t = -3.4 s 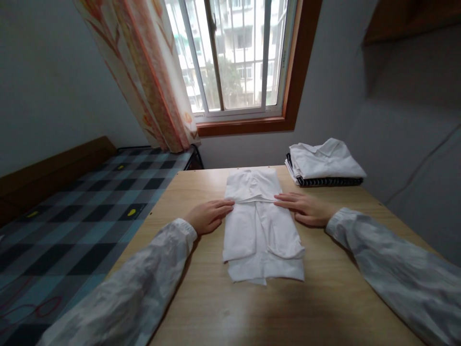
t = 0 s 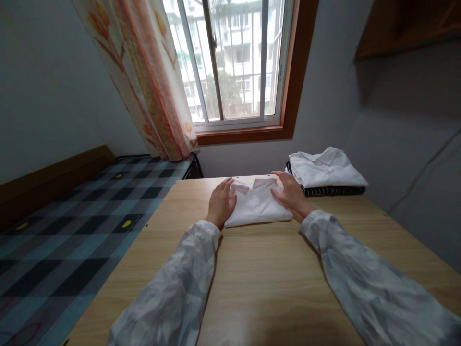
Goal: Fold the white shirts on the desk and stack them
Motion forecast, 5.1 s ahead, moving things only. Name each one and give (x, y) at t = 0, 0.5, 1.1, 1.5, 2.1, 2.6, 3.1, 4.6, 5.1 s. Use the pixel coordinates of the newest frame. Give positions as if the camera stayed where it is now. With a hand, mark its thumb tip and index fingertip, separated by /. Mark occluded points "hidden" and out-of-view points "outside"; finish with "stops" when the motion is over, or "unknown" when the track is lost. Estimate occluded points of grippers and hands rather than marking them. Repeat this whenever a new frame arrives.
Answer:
left hand: (234, 195)/(234, 182) (234, 192)/(236, 192) (236, 188)/(232, 190) (221, 186)/(223, 193) (233, 193)/(230, 194) (230, 190)/(228, 191) (233, 192)/(231, 193) (252, 223)/(260, 208) (240, 213)/(240, 203)
right hand: (272, 188)/(270, 174) (271, 190)/(266, 191) (268, 184)/(268, 180) (271, 188)/(275, 187) (275, 184)/(277, 186) (275, 183)/(278, 185) (273, 186)/(277, 190) (264, 235)/(257, 208) (285, 220)/(278, 200)

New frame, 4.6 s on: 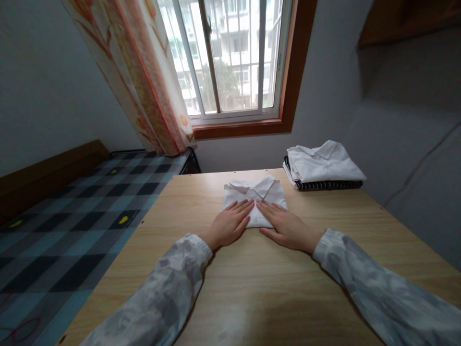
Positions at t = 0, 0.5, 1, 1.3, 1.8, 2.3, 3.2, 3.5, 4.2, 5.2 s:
white collared shirt: (255, 201) (256, 205) (255, 200) (258, 202) (257, 202) (256, 208) (262, 213) (262, 215) (259, 212) (259, 212)
left hand: (249, 219)/(257, 204) (237, 208)/(237, 199) (254, 201)/(250, 182) (250, 199)/(243, 184) (242, 195)/(230, 183) (236, 194)/(231, 183) (234, 188)/(236, 192) (242, 193)/(237, 198) (245, 193)/(245, 181) (248, 200)/(238, 187)
right hand: (261, 230)/(254, 204) (282, 215)/(276, 195) (256, 201)/(256, 183) (266, 196)/(270, 181) (273, 192)/(278, 180) (276, 193)/(277, 182) (278, 189)/(278, 183) (277, 189)/(278, 182) (275, 191)/(269, 178) (267, 200)/(272, 184)

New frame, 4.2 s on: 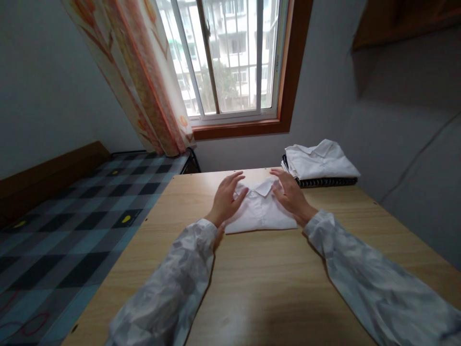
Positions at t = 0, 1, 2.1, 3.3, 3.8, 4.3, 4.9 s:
white collared shirt: (259, 208) (258, 209) (253, 211) (272, 200) (324, 159) (321, 159) (318, 160)
left hand: (245, 190)/(245, 179) (248, 197)/(238, 185) (231, 188)/(226, 185) (233, 189)/(232, 192) (234, 190)/(233, 193) stops
right hand: (273, 188)/(268, 175) (266, 197)/(271, 182) (268, 193)/(272, 182) (288, 178)/(286, 174) (342, 137)/(342, 142) unknown

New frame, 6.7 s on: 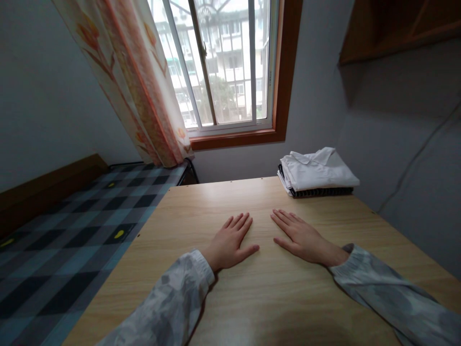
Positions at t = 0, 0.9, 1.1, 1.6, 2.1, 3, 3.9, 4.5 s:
white collared shirt: (318, 170) (312, 170) (310, 172) (288, 162) (263, 228) (274, 228) stops
left hand: (258, 249)/(256, 219) (245, 224)/(244, 218) (245, 225)/(245, 219) (240, 217)/(238, 208) (233, 210)/(229, 210) (242, 226)/(234, 227) (246, 228)/(247, 231) (248, 229)/(249, 233)
right hand: (275, 239)/(268, 215) (309, 172)/(328, 163) (311, 176)/(324, 175) (292, 180)/(299, 183) (250, 219)/(254, 226) (253, 219)/(259, 228) (251, 221)/(253, 225) (251, 220)/(254, 225)

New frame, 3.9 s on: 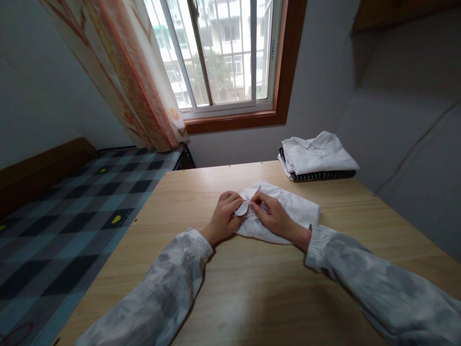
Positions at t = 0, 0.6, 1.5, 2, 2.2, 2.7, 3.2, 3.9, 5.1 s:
white collared shirt: (275, 212) (275, 212) (275, 214) (267, 211) (268, 206) (255, 197) (244, 206) stops
right hand: (250, 205)/(252, 209) (251, 203)/(253, 208) (249, 203)/(251, 205) (263, 186)/(265, 192) (270, 178)/(273, 183) (249, 206)/(253, 205) (254, 188)/(257, 193) (252, 202)/(250, 203) (250, 200)/(251, 203)

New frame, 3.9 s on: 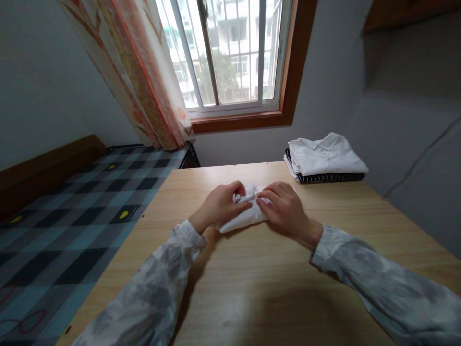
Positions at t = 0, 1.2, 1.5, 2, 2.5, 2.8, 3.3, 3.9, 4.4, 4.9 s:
white collared shirt: (249, 210) (250, 208) (251, 208) (248, 202) (249, 189) (235, 212) (252, 209) stops
left hand: (251, 204)/(244, 199) (254, 198)/(254, 203) (253, 199)/(253, 203) (247, 196)/(249, 198) (219, 166)/(218, 167) (213, 172)/(213, 173) (242, 197)/(242, 194) (258, 200)/(255, 202) (258, 204)/(258, 206) (259, 204)/(259, 206)
right hand: (258, 202)/(256, 203) (256, 200)/(258, 203) (257, 198)/(259, 203) (271, 181)/(273, 185) (283, 164)/(287, 163) (262, 191)/(265, 193) (264, 200)/(265, 195) (257, 198)/(258, 201) (257, 199)/(258, 203) (257, 200)/(260, 204)

